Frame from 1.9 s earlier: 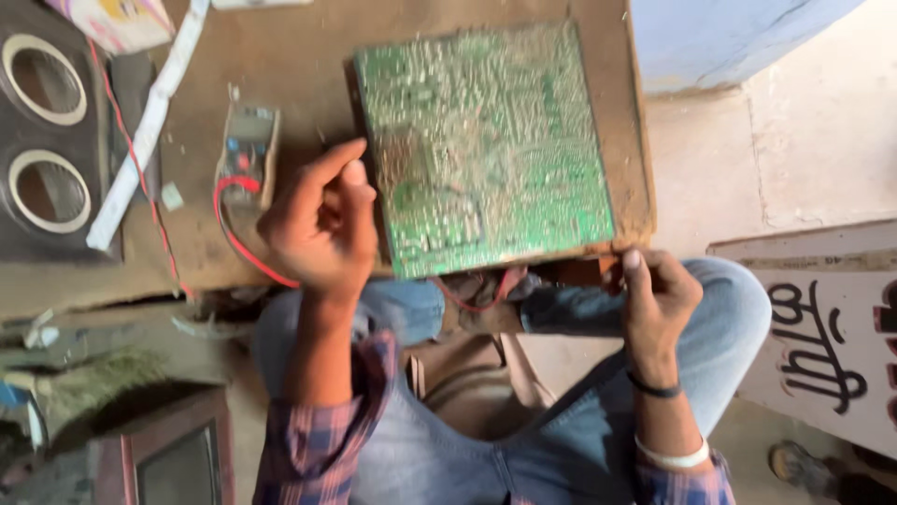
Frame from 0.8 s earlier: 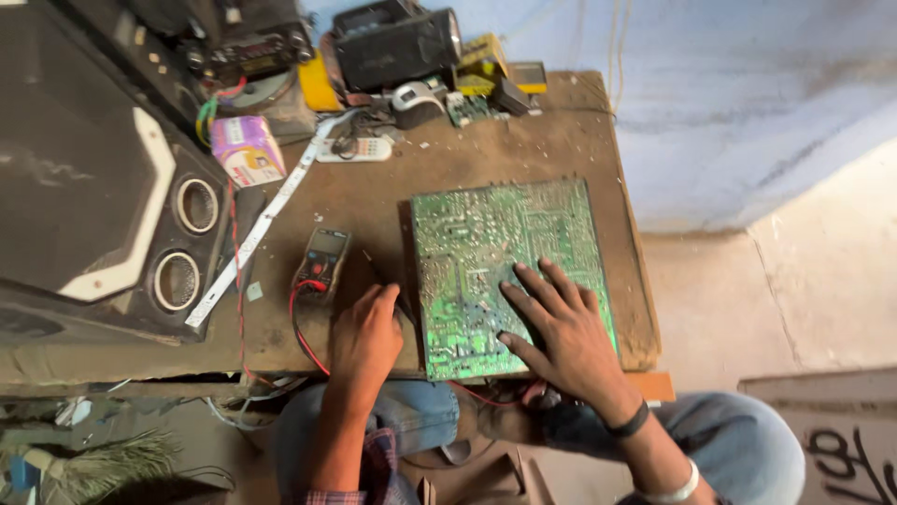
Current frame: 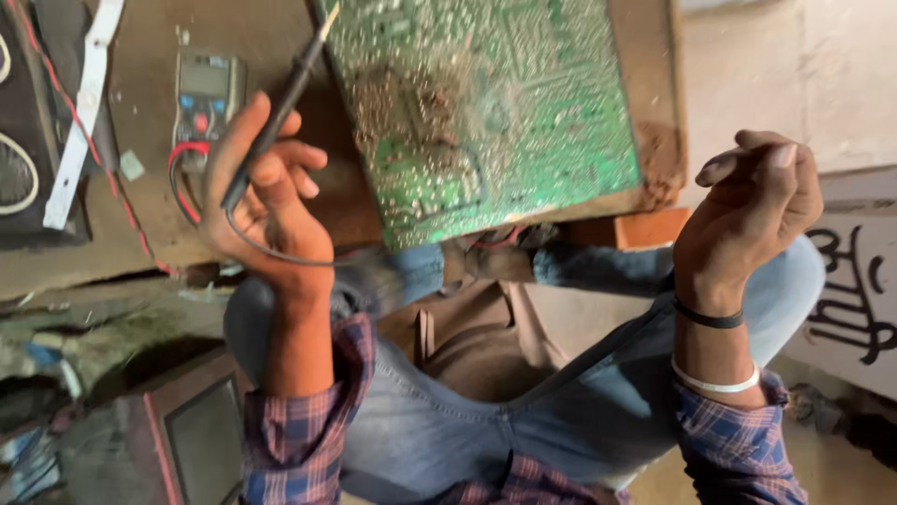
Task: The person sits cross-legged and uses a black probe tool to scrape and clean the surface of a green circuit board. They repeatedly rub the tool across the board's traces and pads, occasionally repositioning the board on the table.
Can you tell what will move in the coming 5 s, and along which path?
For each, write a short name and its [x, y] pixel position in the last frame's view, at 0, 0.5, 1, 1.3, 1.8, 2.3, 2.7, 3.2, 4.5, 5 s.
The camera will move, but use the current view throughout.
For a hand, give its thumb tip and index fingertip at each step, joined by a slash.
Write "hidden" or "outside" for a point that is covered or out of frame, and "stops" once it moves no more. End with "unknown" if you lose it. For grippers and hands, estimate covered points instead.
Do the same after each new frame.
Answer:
green circuit board: [484, 91] [484, 91] [484, 91] [484, 91] [484, 91] [465, 38] [537, 83] [554, 112] [435, 64] [436, 70]
black multimeter probe: [280, 109] [437, 89] [481, 88] [473, 86] [539, 129] [563, 117] [495, 87] [478, 132] [446, 150] [420, 136]
left hand: [255, 161]/[246, 102] [453, 87]/[449, 67] [492, 101]/[493, 55] [473, 107]/[472, 64] [336, 32]/outside [339, 36]/outside [391, 46]/[404, 16] [359, 51]/[413, 63] [231, 75]/[281, 65] [267, 67]/[330, 5]
right hand: [794, 147]/[739, 149] [731, 196]/[700, 197] [590, 112]/[584, 101] [519, 99]/[521, 70] [517, 110]/[502, 114] [617, 160]/[555, 53] [455, 48]/[480, 3] [418, 91]/[424, 72] [391, 94]/[408, 74] [361, 87]/[376, 65]

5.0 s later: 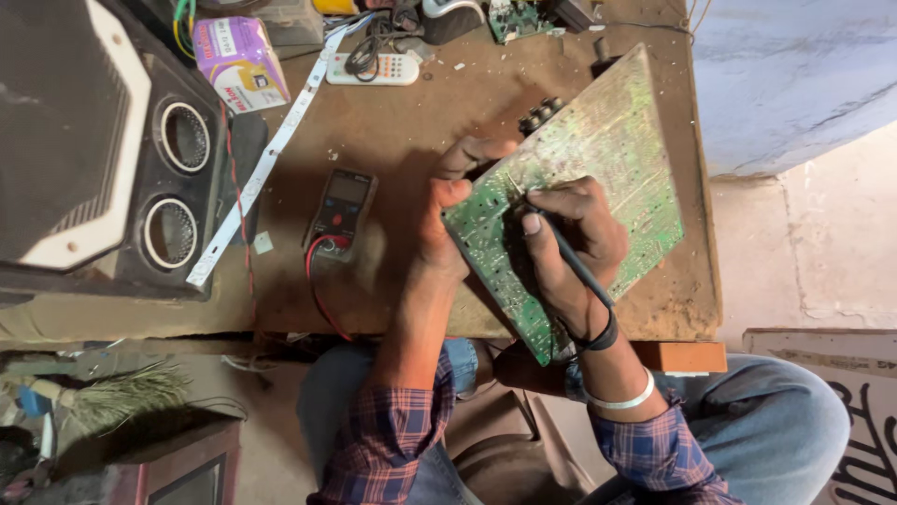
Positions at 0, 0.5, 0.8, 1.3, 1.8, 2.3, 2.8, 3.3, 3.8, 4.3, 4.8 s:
green circuit board: [568, 203] [576, 202] [587, 201] [595, 202] [590, 201] [594, 198] [599, 197] [595, 200] stops
black multimeter probe: [565, 250] [565, 247] [554, 267] [542, 284] [556, 288] [565, 282] [542, 288] [570, 281] [545, 290] [552, 289] [567, 274]
left hand: [454, 185]/[502, 151] [440, 163]/[508, 140] [457, 189]/[515, 159] [460, 198]/[528, 169] stops
right hand: [531, 211]/[541, 197] [518, 207]/[531, 194] [514, 220]/[525, 212] [510, 232]/[521, 222] [516, 233]/[522, 228] [517, 231]/[524, 224] [517, 233]/[524, 219] [516, 230]/[524, 220] [508, 237]/[516, 226] [516, 240]/[519, 232] [513, 236]/[524, 220]

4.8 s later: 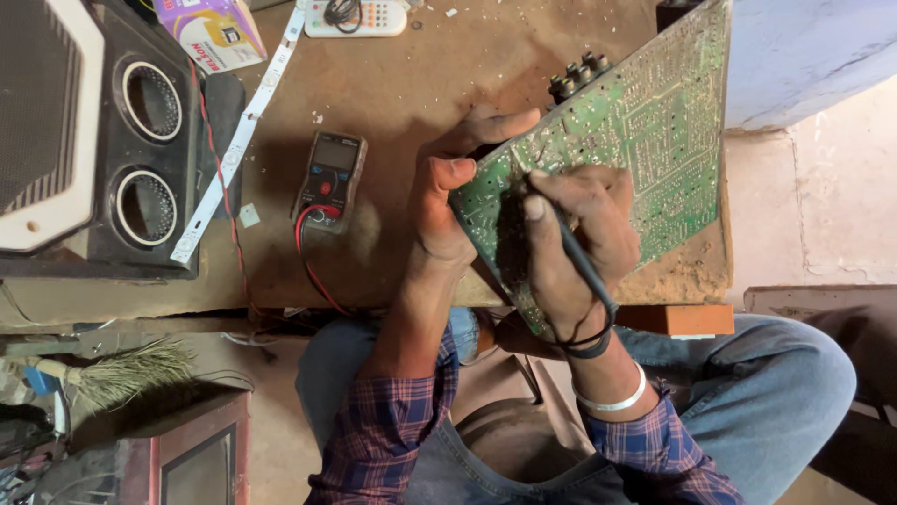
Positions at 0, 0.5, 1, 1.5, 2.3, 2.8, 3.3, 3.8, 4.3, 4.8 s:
black multimeter probe: [572, 248] [560, 258] [558, 253] [591, 236] [622, 234] [568, 259] [549, 265] [567, 251] [557, 261] [520, 282]
left hand: [459, 170]/[527, 132] [458, 167]/[524, 131] [457, 165]/[523, 129] [452, 166]/[517, 124] [457, 169]/[523, 134] [457, 167]/[523, 129] [453, 150]/[523, 133] stops
right hand: [513, 208]/[524, 190] [515, 210]/[522, 193] [530, 192]/[538, 175] [545, 181]/[548, 170] [563, 181]/[568, 169] [530, 201]/[534, 189] [514, 209]/[523, 194] [512, 206]/[521, 190] [503, 215]/[510, 202] [488, 226]/[496, 210]

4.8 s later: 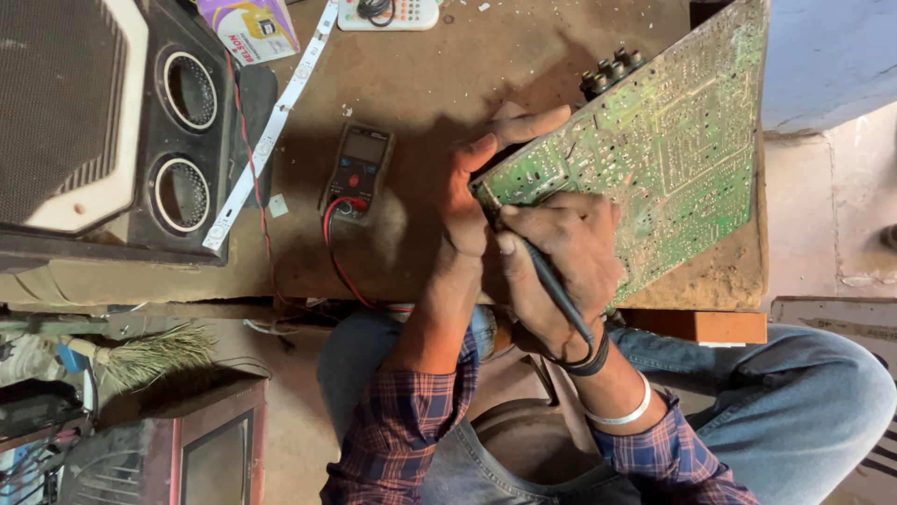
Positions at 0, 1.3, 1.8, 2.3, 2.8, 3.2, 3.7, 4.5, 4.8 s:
green circuit board: [626, 166] [626, 160] [623, 161] [619, 160] [622, 160] [622, 158] [622, 161] [608, 165] [612, 170]
black multimeter probe: [547, 276] [556, 273] [569, 254] [546, 263] [541, 265] [547, 261] [541, 262] [581, 249] [670, 235]
left hand: [479, 139]/[555, 121] [464, 121]/[558, 118] [463, 123]/[556, 122] [466, 126]/[552, 123] [467, 128]/[548, 125] [471, 130]/[551, 125] [468, 135]/[546, 121] [470, 121]/[536, 108] [467, 117]/[498, 115]
right hand: [516, 218]/[526, 202] [508, 222]/[514, 206] [515, 205]/[526, 192] [505, 213]/[514, 202] [503, 214]/[515, 196] [509, 210]/[522, 196] [508, 213]/[518, 197] [542, 199]/[548, 180] [620, 203]/[626, 182]

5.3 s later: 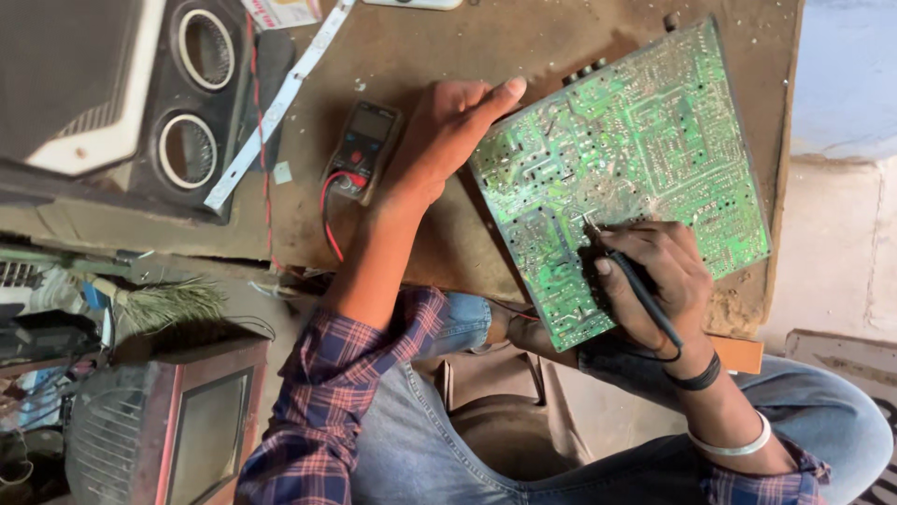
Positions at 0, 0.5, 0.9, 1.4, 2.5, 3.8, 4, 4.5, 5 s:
green circuit board: [619, 182] [629, 188] [618, 191] [622, 189] [625, 192] [642, 202] [647, 204] [673, 211] [660, 200]
black multimeter probe: [636, 285] [633, 293] [645, 291] [665, 291] [615, 255] [652, 267] [650, 267] [710, 273] [686, 252]
left hand: [516, 89]/[470, 130] [532, 109]/[535, 102] [477, 124]/[513, 80] [485, 122]/[502, 108] [558, 164]/[560, 139] [604, 234]/[639, 189] [618, 231]/[639, 188] [653, 233]/[661, 186] [627, 238]/[644, 191]
right hand: [600, 259]/[608, 238] [600, 259]/[610, 240] [611, 260]/[622, 237] [639, 254]/[646, 236] [611, 244]/[613, 206] [639, 242]/[667, 212] [641, 236]/[663, 206] [683, 226]/[667, 193] [654, 220]/[669, 204]

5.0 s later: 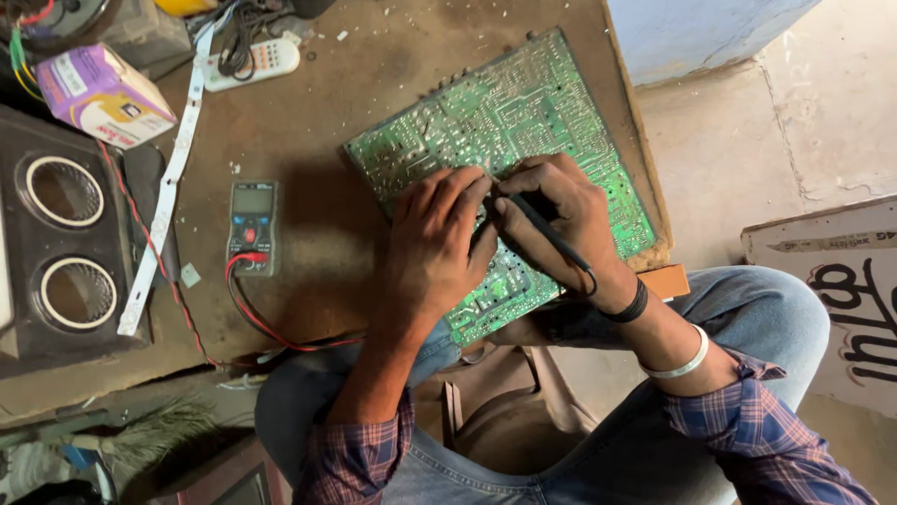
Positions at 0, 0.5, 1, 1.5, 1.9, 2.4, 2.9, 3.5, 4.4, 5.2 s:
green circuit board: [505, 185] [500, 187] [490, 182] [488, 178] [485, 178] [481, 177] [484, 178] [486, 178] [489, 181] [494, 211]
black multimeter probe: [541, 224] [572, 203] [551, 219] [587, 209] [589, 207] [576, 194] [610, 201] [638, 203] [591, 218] [571, 241]
left hand: [494, 228]/[486, 183] [497, 226]/[486, 180] [488, 184]/[484, 172] [491, 188]/[487, 163] [517, 195]/[486, 137] [533, 208]/[478, 121] [547, 219]/[462, 119] [544, 207]/[466, 120] [522, 196]/[474, 126] [519, 216]/[482, 144]
right hand: [502, 207]/[509, 188] [523, 186]/[523, 163] [506, 194]/[510, 173] [536, 191]/[533, 179] [538, 184]/[532, 171] [544, 180]/[536, 161] [566, 188]/[550, 184] [582, 188]/[571, 194] [538, 193]/[534, 174] [539, 229]/[533, 209]

